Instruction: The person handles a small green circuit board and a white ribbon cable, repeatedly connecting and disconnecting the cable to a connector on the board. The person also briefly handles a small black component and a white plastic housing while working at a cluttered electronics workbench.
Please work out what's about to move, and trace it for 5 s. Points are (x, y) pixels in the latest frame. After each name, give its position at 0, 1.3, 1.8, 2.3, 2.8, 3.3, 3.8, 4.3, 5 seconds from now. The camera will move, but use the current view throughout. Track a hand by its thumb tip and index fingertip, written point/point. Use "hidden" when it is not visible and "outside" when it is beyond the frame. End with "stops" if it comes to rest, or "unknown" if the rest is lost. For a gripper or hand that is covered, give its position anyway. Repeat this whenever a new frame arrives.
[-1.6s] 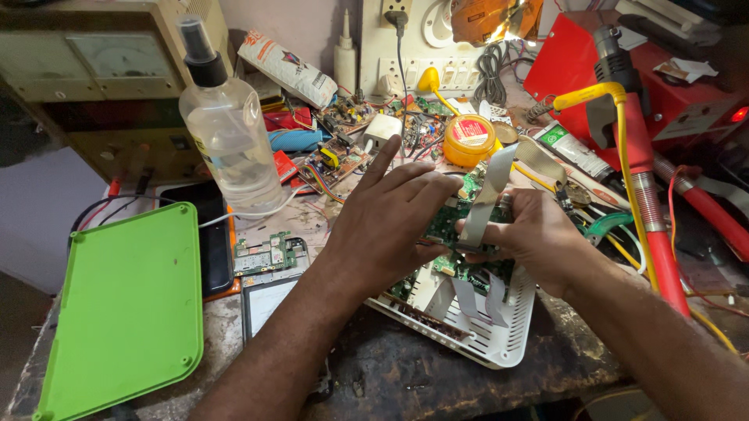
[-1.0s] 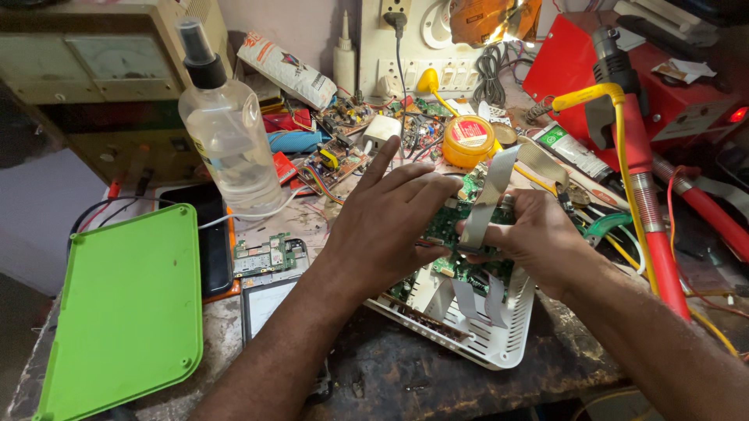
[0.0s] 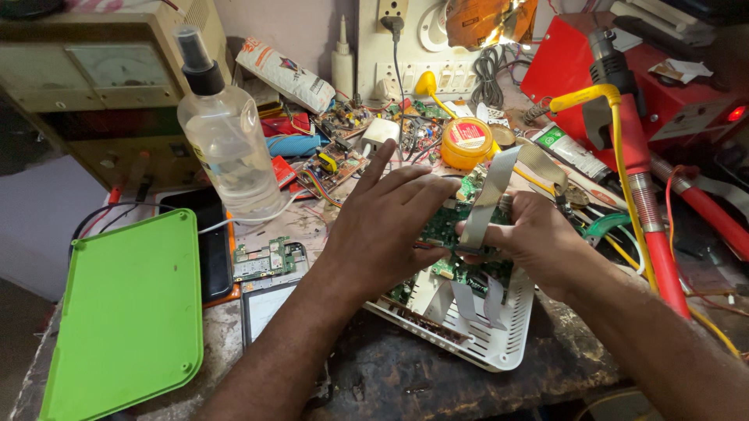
green circuit board: (463, 220) (458, 219) (460, 216) (461, 216) (457, 212) (453, 211) (448, 212) stops
white ribbon cable with black connector and narrow green board: (493, 187) (521, 163) hidden hidden hidden (523, 212) (516, 222) (483, 223) hidden
left hand: (446, 254)/(456, 185) (444, 258)/(452, 177) (442, 263)/(458, 183) (443, 256)/(454, 178) (437, 251)/(444, 172) (430, 249)/(441, 175) (428, 248)/(435, 174) stops
right hand: (464, 232)/(465, 225) (489, 247)/(460, 223) (485, 263)/(461, 240) (480, 253)/(464, 241) (470, 245)/(462, 226) (558, 190)/(553, 228) (537, 203)/(530, 234) (486, 194)/(502, 221) (459, 257)/(435, 235)

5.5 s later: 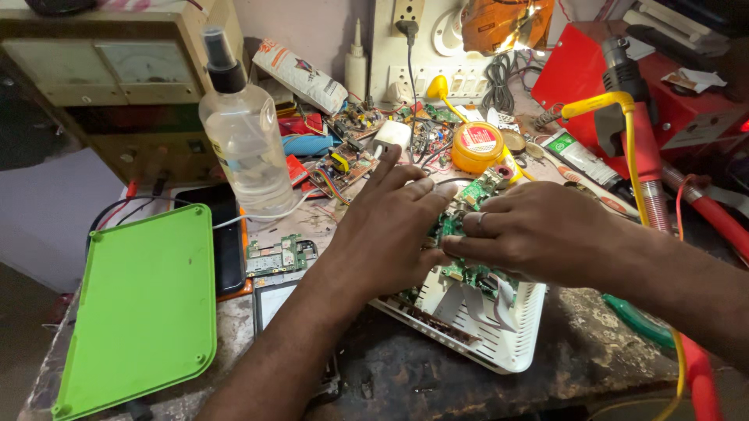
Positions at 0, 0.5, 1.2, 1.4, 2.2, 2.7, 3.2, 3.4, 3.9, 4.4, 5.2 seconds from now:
green circuit board: (459, 213) (458, 212) (466, 221) (472, 226) (468, 224) (467, 226) (464, 225) (465, 224) (469, 222) (471, 215) (470, 211)
white ribbon cable with black connector and narrow green board: hidden hidden hidden hidden (599, 270) (599, 273) (623, 243) (621, 248) (617, 260) (568, 272) (552, 281)
left hand: (441, 259)/(451, 184) (440, 261)/(457, 188) (444, 265)/(464, 191) (455, 267)/(464, 184) (457, 260)/(459, 174) (453, 262)/(455, 177) (452, 262)/(454, 177) (452, 262)/(453, 177) (460, 261)/(456, 181) (468, 251)/(447, 172) (468, 247)/(448, 171)
right hand: (475, 262)/(450, 245) (476, 262)/(443, 247) (510, 256)/(471, 245) (536, 235)/(516, 207) (639, 182)/(586, 213) (681, 173)/(626, 223) (628, 222)/(603, 202) (609, 240)/(600, 207) (565, 220)/(570, 191) (524, 230)/(517, 204) (507, 235)/(491, 214)

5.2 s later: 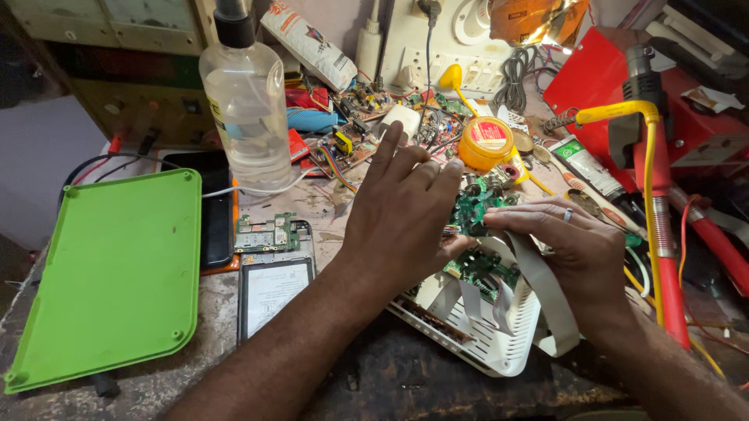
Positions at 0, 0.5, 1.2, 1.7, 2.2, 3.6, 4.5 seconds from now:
green circuit board: (472, 207) (472, 206) (474, 204) (474, 204) (473, 207) (461, 204) (449, 203)
white ribbon cable with black connector and narrow green board: (547, 287) (547, 285) (548, 283) (547, 284) (546, 288) (544, 276) (533, 274)
left hand: (465, 243)/(454, 164) (466, 243)/(454, 164) (469, 243)/(456, 161) (469, 244)/(456, 161) (471, 247)/(455, 169) (455, 241)/(450, 164) (451, 240)/(434, 182)
right hand: (506, 235)/(493, 213) (512, 229)/(498, 212) (510, 230)/(496, 211) (509, 232)/(492, 215) (506, 243)/(493, 220) (491, 237)/(471, 218) (476, 232)/(459, 215)

